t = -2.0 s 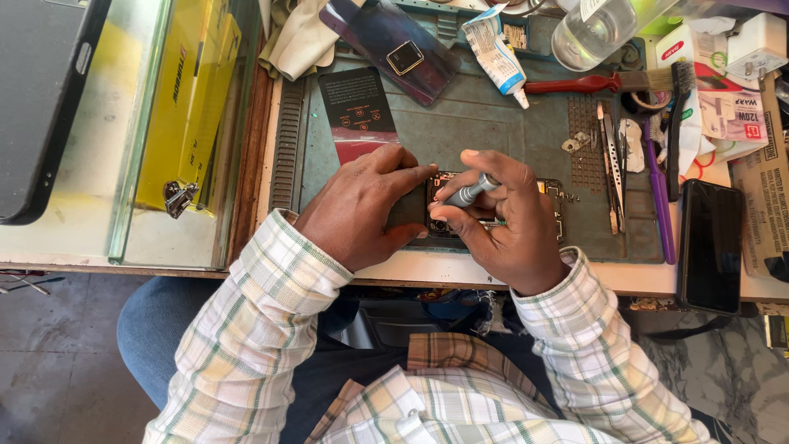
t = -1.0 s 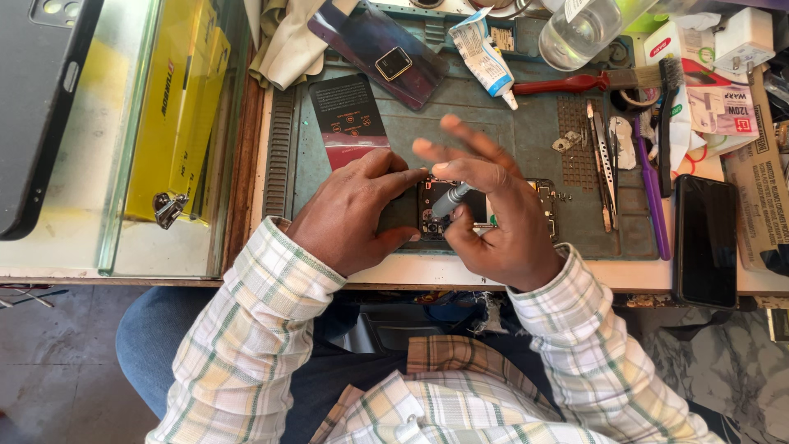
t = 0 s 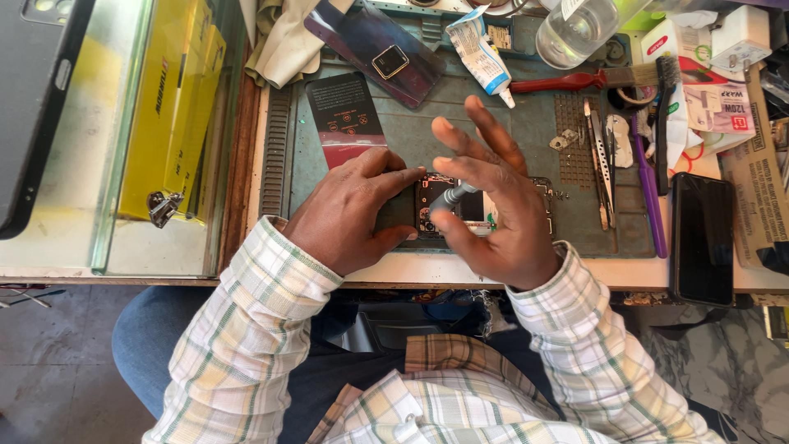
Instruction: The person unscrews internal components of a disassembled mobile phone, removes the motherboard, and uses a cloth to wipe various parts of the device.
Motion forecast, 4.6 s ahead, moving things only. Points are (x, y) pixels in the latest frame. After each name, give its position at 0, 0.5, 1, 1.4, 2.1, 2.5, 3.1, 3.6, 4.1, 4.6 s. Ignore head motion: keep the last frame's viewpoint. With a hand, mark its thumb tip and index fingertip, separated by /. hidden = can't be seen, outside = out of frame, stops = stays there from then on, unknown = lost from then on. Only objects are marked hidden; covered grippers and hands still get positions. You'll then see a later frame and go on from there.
silver precision screwdriver: (449, 199) (447, 196) (451, 192) (444, 196) (443, 204) (442, 202) (450, 187) (487, 180) (648, 162) (640, 169)
left hand: (407, 239)/(420, 171) (405, 237)/(417, 165) (399, 215)/(411, 177) (402, 218)/(413, 173) (400, 217)/(412, 174) (404, 219)/(415, 176) (402, 220)/(413, 177) (401, 221)/(414, 175) (405, 217)/(414, 174) (408, 220)/(416, 176)
right hand: (444, 211)/(443, 169) (442, 209)/(442, 155) (438, 209)/(443, 147) (456, 195)/(443, 154) (428, 232)/(441, 174) (450, 213)/(435, 177) (436, 207)/(454, 133) (477, 196)/(535, 118) (640, 157)/(653, 153) (633, 160)/(647, 162)

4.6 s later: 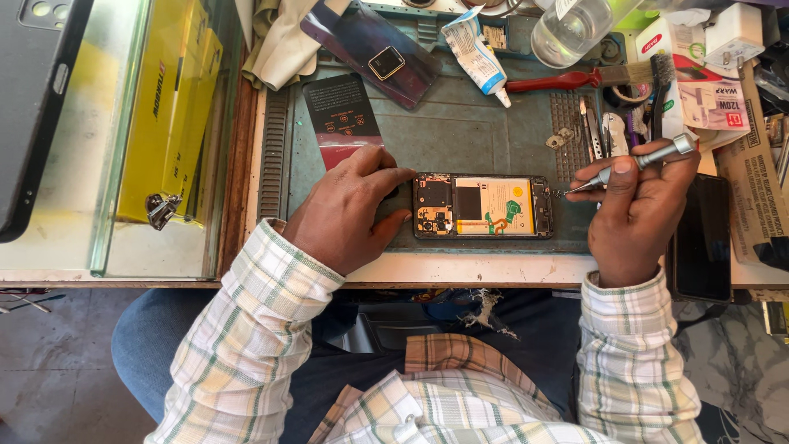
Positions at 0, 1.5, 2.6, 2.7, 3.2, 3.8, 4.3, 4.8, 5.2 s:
silver precision screwdriver: (632, 164) (633, 151) (463, 136) (464, 137) (457, 144) stops
opened phone with exposed battery: (482, 206) (482, 206) (472, 206) stops
left hand: (403, 219)/(411, 174) (409, 213)/(414, 172) (416, 251)/(409, 174) stops
right hand: (625, 155)/(640, 157) (614, 144)/(633, 135) (446, 155)/(459, 89) (441, 157)/(458, 92) (435, 158)/(440, 105) (440, 157)/(439, 102) (478, 150)/(442, 100) (484, 152)/(441, 98) (456, 155)/(449, 106)

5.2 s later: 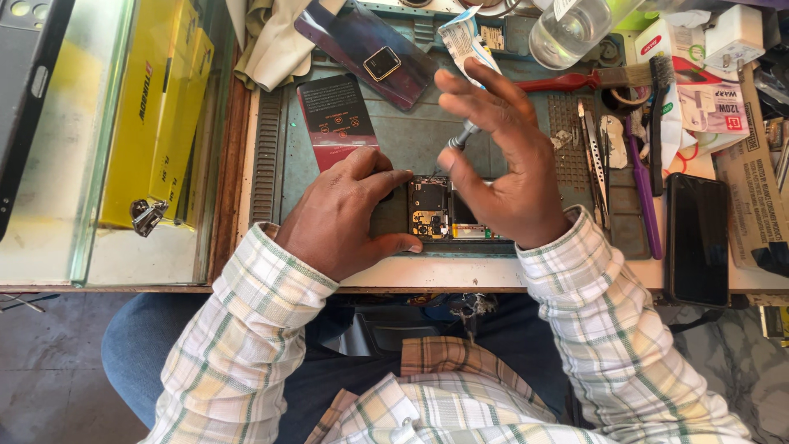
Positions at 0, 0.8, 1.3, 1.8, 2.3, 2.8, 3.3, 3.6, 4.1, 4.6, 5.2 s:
silver precision screwdriver: (456, 143) (454, 149) (455, 150) (455, 151) (458, 150) (462, 140) (455, 149) (459, 148) (451, 143) (514, 117) (628, 155)
red and black screen protector pack: (340, 133) (340, 133) (340, 133) (340, 133) (340, 133) (320, 124) (323, 135) stops
left hand: (414, 252)/(409, 174) (415, 254)/(407, 176) (414, 255)/(409, 176) (415, 255)/(410, 175) (414, 253)/(408, 175) (395, 229)/(355, 149) (437, 261)/(407, 161) (429, 254)/(407, 172) stops
right hand: (455, 160)/(449, 109) (465, 150)/(441, 109) (485, 159)/(442, 115) (484, 152)/(444, 114) (492, 158)/(451, 118) (447, 153)/(454, 95) (456, 167)/(451, 121) (454, 162)/(449, 124) (442, 168)/(450, 85) (488, 141)/(527, 74) (603, 151)/(624, 150)

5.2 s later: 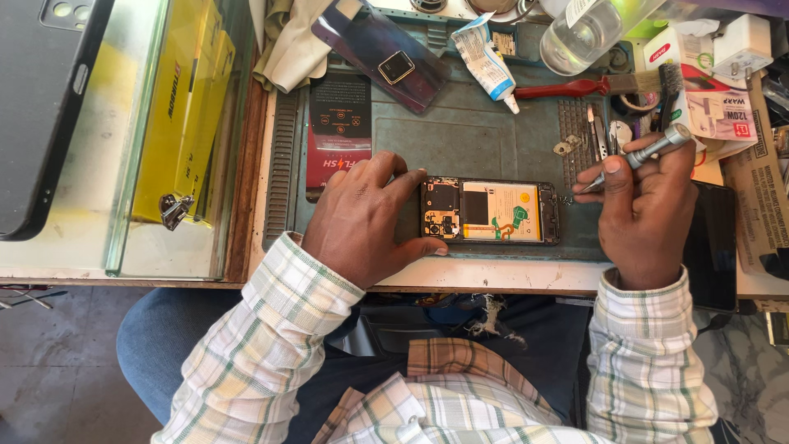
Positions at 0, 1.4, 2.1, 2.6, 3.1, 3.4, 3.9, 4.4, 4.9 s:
silver precision screwdriver: (636, 158) (619, 168) (453, 147) (458, 148) (453, 153) stops
opened phone with exposed battery: (489, 211) (484, 212) (473, 218) stops
right hand: (612, 153)/(632, 153) (606, 177)/(603, 172) (434, 166)/(447, 105) (436, 168)/(453, 109) (421, 173)/(441, 118) (435, 174)/(435, 123) (431, 161)/(438, 104) (450, 168)/(433, 113) (458, 169)/(427, 114)

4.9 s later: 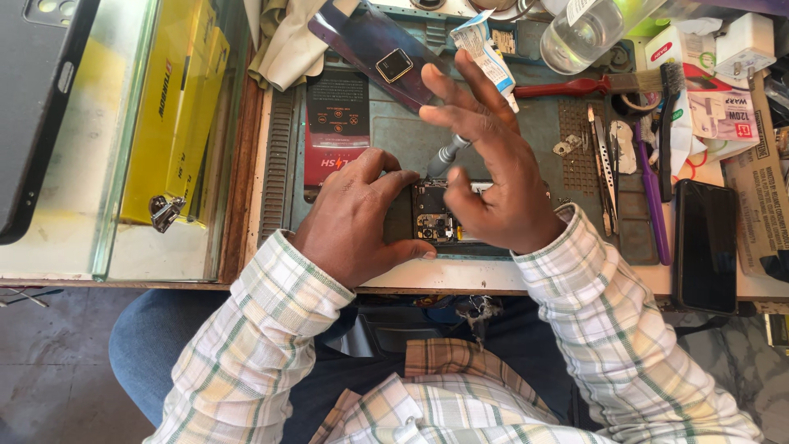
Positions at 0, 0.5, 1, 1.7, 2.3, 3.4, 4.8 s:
silver precision screwdriver: (445, 155) (446, 156) (447, 154) (447, 156) (447, 155) (451, 150) (641, 178)
opened phone with exposed battery: (469, 222) (467, 222) (467, 222) (466, 223) (467, 222) (466, 222) (486, 214)
right hand: (456, 170)/(424, 113) (461, 160)/(425, 112) (465, 167)/(429, 110) (460, 167)/(429, 109) (450, 174)/(428, 115) (448, 166)/(443, 102) (628, 174)/(639, 174)

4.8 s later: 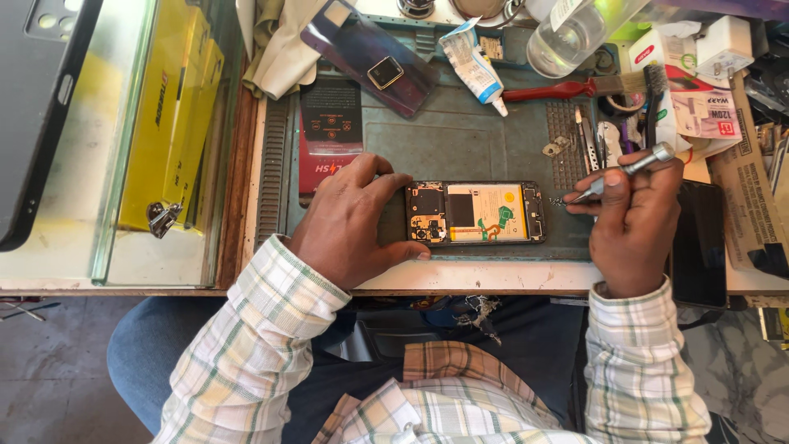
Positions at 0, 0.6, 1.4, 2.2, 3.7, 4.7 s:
silver precision screwdriver: (624, 173) (627, 163) (535, 130) stops
left hand: (419, 259)/(410, 180) (423, 258)/(408, 174) (423, 257)/(413, 178) (418, 247)/(427, 160) (406, 233)/(410, 146) (402, 237)/(409, 145)
right hand: (612, 170)/(623, 169) (608, 162)/(622, 160) (526, 188)/(533, 146) (546, 230)/(543, 164) (552, 230)/(552, 179) (538, 249)/(541, 180)

